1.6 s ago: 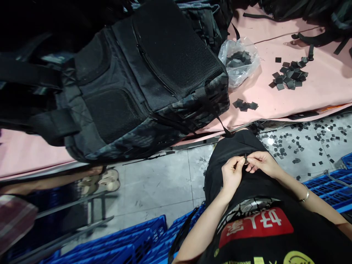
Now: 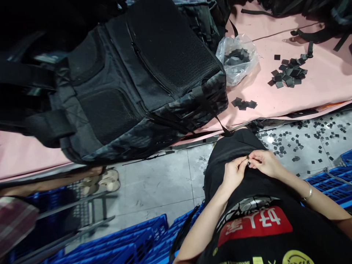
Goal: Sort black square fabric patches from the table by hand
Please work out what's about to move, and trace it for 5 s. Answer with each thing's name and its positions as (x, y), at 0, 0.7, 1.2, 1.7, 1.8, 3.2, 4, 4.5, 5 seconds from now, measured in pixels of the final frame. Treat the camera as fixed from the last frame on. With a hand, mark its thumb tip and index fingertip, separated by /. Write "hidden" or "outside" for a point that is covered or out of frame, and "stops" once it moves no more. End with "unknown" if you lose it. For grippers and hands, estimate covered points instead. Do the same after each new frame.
black square fabric patch: (248, 158) (244, 157) (245, 152) (239, 151) (240, 152) hidden (202, 170) (244, 161) (240, 161)
black square fabric patch: hidden hidden hidden (256, 146) (257, 147) hidden (247, 140) (246, 151) (245, 150)
left hand: (247, 161)/(250, 158) (240, 159)/(243, 155) (245, 156)/(246, 153) (236, 147)/(236, 154) (237, 146)/(238, 154) (227, 143)/(227, 149) (203, 170)/(204, 173) (244, 151)/(244, 152) (243, 150)/(241, 151)
right hand: (249, 161)/(250, 163) (251, 159)/(249, 161) (249, 154)/(245, 152) (258, 146)/(258, 150) (257, 146)/(259, 152) unknown

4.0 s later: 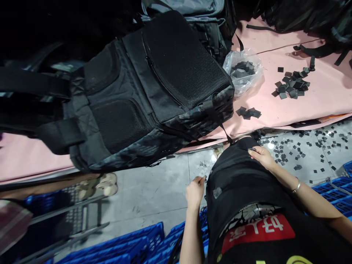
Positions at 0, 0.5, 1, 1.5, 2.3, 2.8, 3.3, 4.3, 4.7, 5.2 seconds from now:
black square fabric patch: (205, 178) (249, 171) (245, 172) (246, 171) (248, 173) (249, 174) (248, 177) (248, 174) stops
black square fabric patch: (252, 150) (251, 161) (250, 160) (247, 158) (251, 161) (251, 161) (254, 164) (248, 160) stops
left hand: (206, 179)/(207, 181) (250, 162)/(249, 162) (248, 161)/(246, 161) (247, 161)/(246, 164) (253, 164)/(250, 168) (254, 166)/(251, 165) (254, 166)/(249, 171) (250, 165)/(247, 161) stops
right hand: (249, 151)/(252, 158) (248, 168)/(258, 170) (253, 159)/(252, 161) (252, 162)/(248, 159) (251, 160)/(248, 163) (250, 159)/(253, 167) (254, 154)/(252, 166) (251, 159)/(250, 160) stops

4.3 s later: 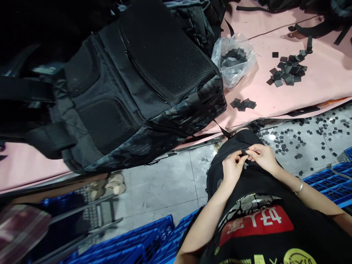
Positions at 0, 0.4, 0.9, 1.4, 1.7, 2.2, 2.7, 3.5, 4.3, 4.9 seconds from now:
black square fabric patch: (244, 153) (245, 152) (244, 151) (247, 154) (247, 154) (247, 154) (247, 154) (247, 153) (253, 145) (256, 152)
left hand: (246, 156)/(244, 153) (245, 155)/(243, 155) (244, 156)/(244, 152) (246, 156)/(247, 155) (246, 157)/(247, 157) (246, 157)/(247, 157) (246, 157)/(247, 158) (249, 156)/(248, 160) (255, 146)/(244, 155) (255, 151)/(252, 158)
right hand: (246, 151)/(246, 152) (247, 150)/(247, 150) (245, 152)/(245, 151) (247, 153)/(246, 151) (248, 154)/(246, 152) (248, 155)/(246, 154) (248, 155)/(246, 154) (247, 154)/(245, 152) (253, 152)/(247, 144) (258, 152)/(253, 156)

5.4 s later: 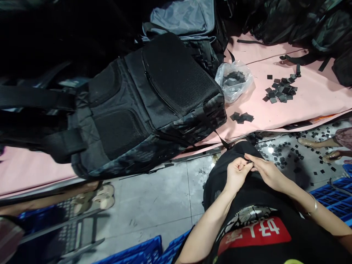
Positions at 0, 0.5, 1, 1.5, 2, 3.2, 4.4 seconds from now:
left hand: (253, 163)/(246, 171) (253, 165)/(244, 170) (254, 164)/(245, 170) (252, 165)/(249, 161) (247, 160)/(246, 163) (252, 170)/(255, 169) (252, 169)/(254, 172)
right hand: (257, 168)/(245, 157) (251, 168)/(249, 164) (250, 163)/(253, 166) (250, 160)/(259, 169) (255, 152)/(250, 163) (252, 169)/(256, 168) (251, 167)/(252, 169)

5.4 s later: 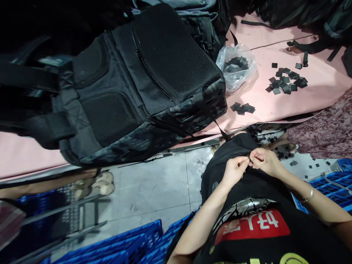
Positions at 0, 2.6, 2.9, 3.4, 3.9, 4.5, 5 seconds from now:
black square fabric patch: (250, 159) hidden hidden (112, 99) stops
black square fabric patch: hidden hidden hidden (266, 91) (267, 89) (248, 135) (243, 136)
left hand: (249, 161)/(252, 166) (216, 142)/(217, 142) unknown
right hand: (251, 160)/(251, 161) (232, 138)/(228, 137) (267, 104)/(264, 104) (267, 86)/(267, 82) (268, 85)/(268, 87) (259, 130)/(256, 128) (257, 130)/(255, 135)

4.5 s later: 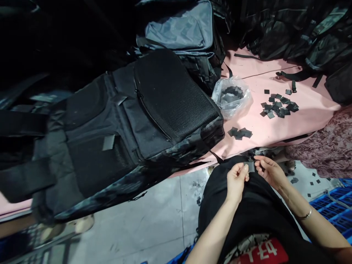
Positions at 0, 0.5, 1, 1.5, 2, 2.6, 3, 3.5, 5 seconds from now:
black square fabric patch: (250, 166) (244, 168) (244, 168) (244, 170) (239, 139) stops
black square fabric patch: hidden (249, 135) (247, 133) (254, 161) (261, 163) (260, 164) (259, 178) (259, 181) (259, 186)
left hand: (249, 166)/(247, 170) (242, 167)/(241, 175) (241, 167)/(240, 175) (241, 166)/(238, 175) (241, 142)/(240, 146) (255, 166)/(256, 165) (265, 182)/(263, 174) (256, 178)/(254, 183) (261, 187)/(254, 186)
right hand: (260, 161)/(257, 157) (258, 161)/(257, 164) (246, 131)/(249, 134) (254, 160)/(251, 157) (264, 162)/(261, 165) (263, 160)/(264, 170) (260, 168)/(264, 182) (261, 178)/(253, 177) (268, 172)/(263, 173)

